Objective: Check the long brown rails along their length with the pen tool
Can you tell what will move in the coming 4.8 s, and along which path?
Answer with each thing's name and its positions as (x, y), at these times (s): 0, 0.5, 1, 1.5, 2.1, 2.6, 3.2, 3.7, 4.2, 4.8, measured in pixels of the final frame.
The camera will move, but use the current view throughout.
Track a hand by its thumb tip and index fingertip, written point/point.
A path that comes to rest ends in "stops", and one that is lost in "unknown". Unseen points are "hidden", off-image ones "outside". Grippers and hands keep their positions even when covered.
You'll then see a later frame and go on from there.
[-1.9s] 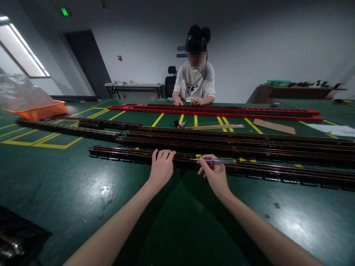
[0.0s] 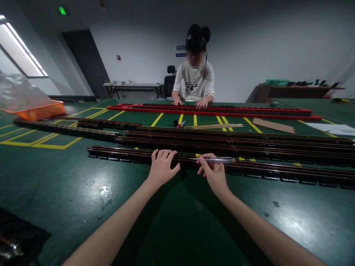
long dark brown rail: (230, 166) (230, 166) (230, 166) (231, 166) (227, 166) (225, 166) (221, 165) stops
left hand: (178, 162)/(177, 153) (180, 162)/(177, 153) (180, 162)/(176, 153) (180, 161)/(176, 154) (177, 161)/(177, 153) (174, 160)/(178, 154) (170, 160)/(177, 154) unknown

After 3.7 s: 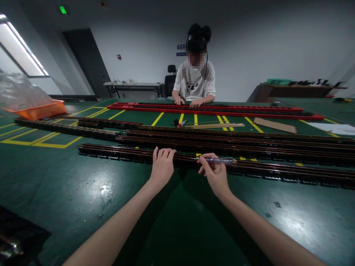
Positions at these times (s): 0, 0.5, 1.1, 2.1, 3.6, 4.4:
long dark brown rail: (221, 165) (220, 165) (220, 165) (219, 165) (215, 164) (212, 164)

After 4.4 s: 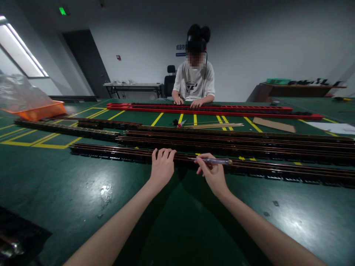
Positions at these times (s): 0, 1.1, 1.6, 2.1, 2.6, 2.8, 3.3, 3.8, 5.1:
left hand: (170, 159)/(176, 152) (167, 159)/(174, 152) (167, 159)/(174, 152) (167, 159)/(174, 153) (167, 159)/(174, 153) (167, 159)/(174, 153) (167, 159)/(174, 152) (167, 159)/(174, 153) (180, 161)/(173, 152)

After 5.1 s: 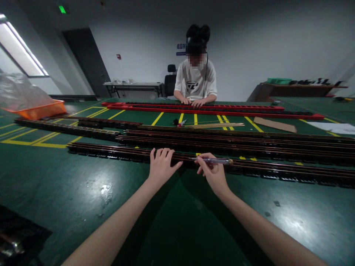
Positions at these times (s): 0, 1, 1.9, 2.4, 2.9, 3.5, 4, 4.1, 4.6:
long dark brown rail: (208, 163) (209, 163) (207, 163) (205, 162) (201, 162) stops
left hand: (180, 161)/(174, 152) (178, 159)/(176, 152) (175, 159)/(177, 152) (174, 159)/(177, 152) (171, 159)/(177, 152) (168, 160)/(176, 153) (167, 161)/(176, 153) (168, 161)/(177, 153) (180, 162)/(178, 153)

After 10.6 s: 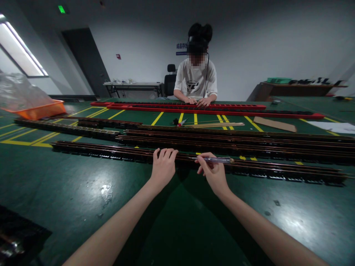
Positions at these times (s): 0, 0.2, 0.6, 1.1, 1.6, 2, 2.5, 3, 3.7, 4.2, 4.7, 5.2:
left hand: (171, 159)/(178, 153) (171, 159)/(178, 152) (172, 159)/(179, 152) (170, 159)/(178, 152) (169, 158)/(177, 152) (169, 159)/(177, 153) (173, 161)/(178, 153) (179, 162)/(178, 153) (182, 163)/(178, 153) stops

